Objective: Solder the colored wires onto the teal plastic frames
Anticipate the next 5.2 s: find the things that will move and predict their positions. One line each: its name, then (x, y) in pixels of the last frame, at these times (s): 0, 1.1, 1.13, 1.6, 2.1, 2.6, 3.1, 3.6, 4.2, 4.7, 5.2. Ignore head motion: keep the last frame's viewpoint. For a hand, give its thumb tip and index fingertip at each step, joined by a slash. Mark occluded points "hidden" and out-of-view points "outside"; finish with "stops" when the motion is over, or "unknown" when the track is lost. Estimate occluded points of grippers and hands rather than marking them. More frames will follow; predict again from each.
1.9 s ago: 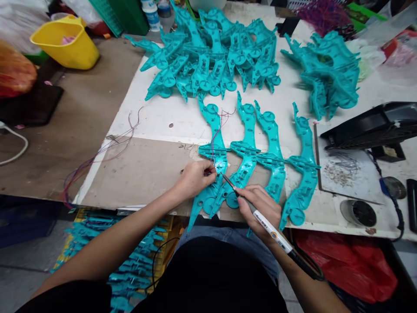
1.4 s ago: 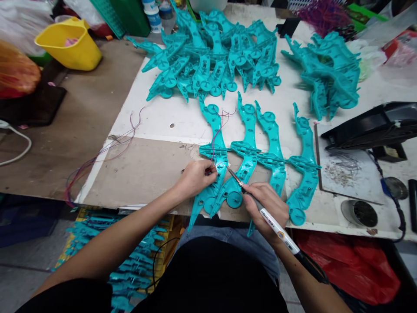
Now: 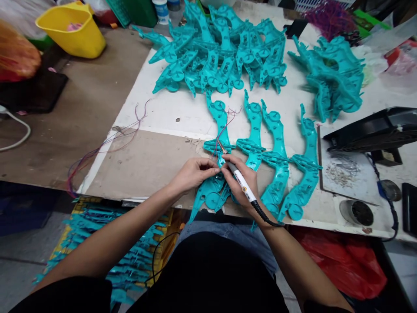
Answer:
white soldering iron: (240, 179) (254, 225) (254, 225) (256, 225) (262, 225) (257, 224) (261, 224) (269, 221) (268, 224) (261, 192) (263, 187)
teal plastic frame: (222, 148) (220, 149) (220, 149) (220, 149) (220, 149) (220, 149) (220, 149) (220, 149) (220, 149) (209, 147) (216, 153)
thin red and blue wire set: (220, 137) (216, 141) (216, 141) (216, 141) (217, 141) (216, 141) (216, 141) (217, 141) (217, 140) (198, 171) (198, 171)
left hand: (220, 169)/(219, 172) (209, 177)/(208, 179) (209, 177)/(208, 179) (209, 177)/(209, 179) (210, 177)/(209, 179) (209, 177)/(209, 179) (209, 177)/(209, 179) (209, 178)/(210, 180) (209, 176)/(208, 179) (200, 178)/(200, 174) (82, 162)/(74, 161)
right hand: (223, 167)/(222, 154) (234, 204)/(227, 196) (234, 204)/(227, 196) (234, 204)/(228, 196) (238, 202)/(231, 195) (235, 203)/(228, 196) (237, 203)/(230, 196) (247, 199)/(242, 190) (245, 200)/(240, 191) (245, 179)/(248, 163) (245, 175)/(250, 155)

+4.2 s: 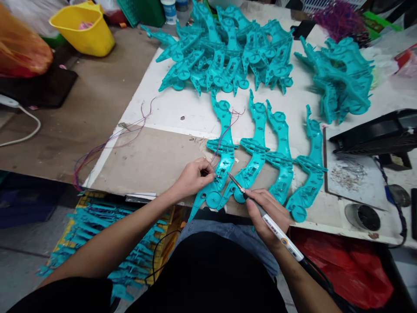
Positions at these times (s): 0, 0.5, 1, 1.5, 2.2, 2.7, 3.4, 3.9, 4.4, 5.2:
white soldering iron: (272, 224) (265, 192) (267, 187) (271, 188) (279, 147) (376, 150) (284, 168) (292, 176) (300, 187) (402, 226)
teal plastic frame: (225, 148) (214, 146) (217, 154) stops
thin red and blue wire set: (222, 139) (202, 169) stops
thin red and blue wire set: (111, 140) (111, 140) (107, 137) (92, 139) hidden (269, 182) (252, 144) (253, 147) (260, 150) (258, 152)
left hand: (213, 174)/(212, 177) (203, 176)/(204, 172) (89, 157)/(81, 155) (79, 150)/(75, 152) unknown
right hand: (249, 200)/(244, 190) (249, 179)/(252, 163) (249, 175)/(254, 154) (257, 177)/(260, 159) (225, 148)/(234, 104) (328, 148)/(329, 129) (265, 167)/(265, 151) (267, 168)/(271, 156) (274, 178)/(278, 165) (390, 203)/(379, 195)

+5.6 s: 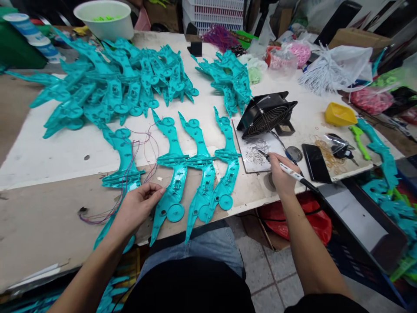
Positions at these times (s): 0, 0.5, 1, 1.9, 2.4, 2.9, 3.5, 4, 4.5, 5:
white soldering iron: (285, 168) (285, 168) (262, 184) (182, 205) (184, 206) (186, 204) (185, 210) (170, 216) (165, 220) (165, 221)
thin red and blue wire set: (152, 156) (152, 156) (150, 152) (146, 151) (146, 151) (146, 151) (146, 152) (145, 150) stops
left hand: (169, 188)/(163, 193) (163, 188)/(160, 192) (170, 181)/(167, 185) (171, 175)/(172, 179) (171, 175)/(172, 179) (171, 176)/(171, 179) (164, 180)/(166, 183) (166, 184)/(167, 187) stops
right hand: (273, 156)/(268, 153) (273, 155)/(268, 153) (251, 167)/(246, 165) (192, 193)/(185, 187) (193, 194)/(185, 187) (195, 192)/(187, 184) (196, 197)/(188, 190) (188, 203)/(180, 197) (186, 205)/(177, 200) (187, 205)/(177, 199)

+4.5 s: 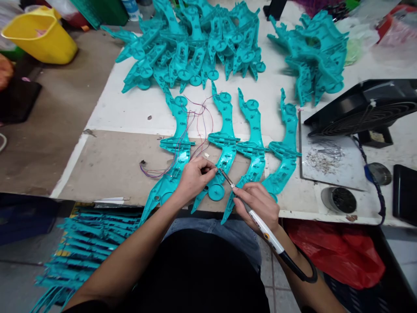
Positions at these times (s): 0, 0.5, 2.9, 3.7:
white soldering iron: (258, 221) (260, 222) hidden outside
thin red and blue wire set: (205, 129) (204, 129) (212, 123) (210, 123)
left hand: (215, 168)/(215, 171) (215, 167)/(215, 172) (210, 154)/(206, 141) (225, 151)/(229, 150)

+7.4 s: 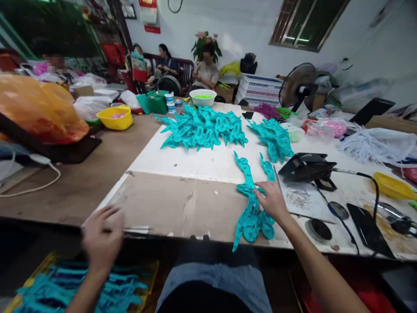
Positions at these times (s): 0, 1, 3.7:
teal plastic frame: hidden (233, 131) (364, 262)
right hand: (254, 188)/(253, 184) (239, 133)/(243, 130) (336, 299)/(339, 298)

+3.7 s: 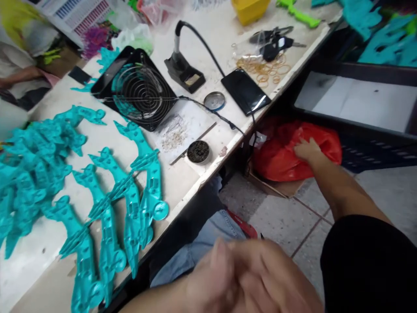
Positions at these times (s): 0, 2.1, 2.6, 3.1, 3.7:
red plastic bag: (293, 152) (320, 187) (302, 180) (300, 182) (320, 189)
bundle of red and blue wires: hidden (298, 177) (291, 175) (284, 170) (289, 177)
left hand: (204, 234)/outside (270, 205)/(270, 209) (256, 203)/(256, 207) (252, 203)/(255, 201) (277, 202)/(275, 200)
right hand: (286, 146)/(289, 143) outside (289, 187)/(290, 182) (304, 174)/(299, 170) (297, 185)/(287, 173)

